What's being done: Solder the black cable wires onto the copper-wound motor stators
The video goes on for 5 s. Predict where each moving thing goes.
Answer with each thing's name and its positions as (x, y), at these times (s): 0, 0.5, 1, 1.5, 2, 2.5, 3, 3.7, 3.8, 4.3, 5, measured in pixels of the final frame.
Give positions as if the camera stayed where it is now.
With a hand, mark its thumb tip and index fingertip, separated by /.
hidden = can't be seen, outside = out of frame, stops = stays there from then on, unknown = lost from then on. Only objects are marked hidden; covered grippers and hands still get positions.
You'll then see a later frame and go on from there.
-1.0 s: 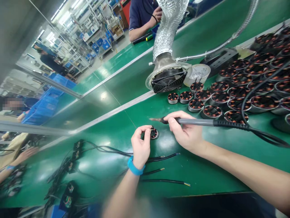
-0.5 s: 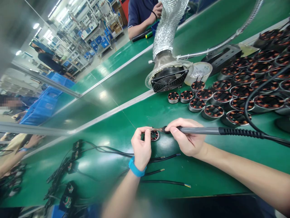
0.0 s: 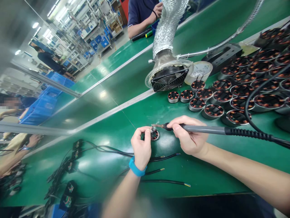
grey soldering iron: (196, 128) (163, 131) (161, 127) (158, 128) stops
copper-wound motor stator: (154, 135) (154, 134) (154, 126) (153, 127) stops
black cable: (123, 153) (123, 154) (120, 155) (115, 158) (114, 158) (112, 158) (113, 157) (113, 157) (113, 156) (119, 157) (128, 159)
left hand: (148, 129)/(151, 131) (148, 129)/(151, 131) (143, 127)/(145, 130) (152, 131)/(150, 132) (152, 131)/(150, 131) (150, 130)/(148, 134) (152, 132)/(148, 130) (151, 127)/(147, 129) (152, 130)/(146, 129) (153, 128)/(145, 130) (148, 124)/(147, 124)
right hand: (174, 124)/(169, 128) (155, 138)/(151, 120) (158, 129)/(149, 120) (159, 128)/(148, 124) (160, 128)/(148, 125) (159, 128)/(148, 124) (159, 128)/(148, 124) (159, 128)/(149, 125) (160, 128)/(149, 125) (161, 130)/(151, 126) (159, 129)/(147, 124)

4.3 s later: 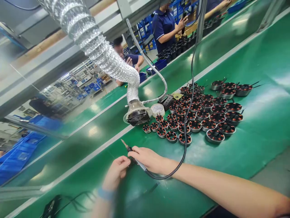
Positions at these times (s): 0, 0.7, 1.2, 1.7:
black cable: (100, 203) (109, 202) stops
left hand: (131, 160)/(127, 164) (127, 157)/(128, 157) (128, 160)/(124, 163) (128, 158)/(127, 161)

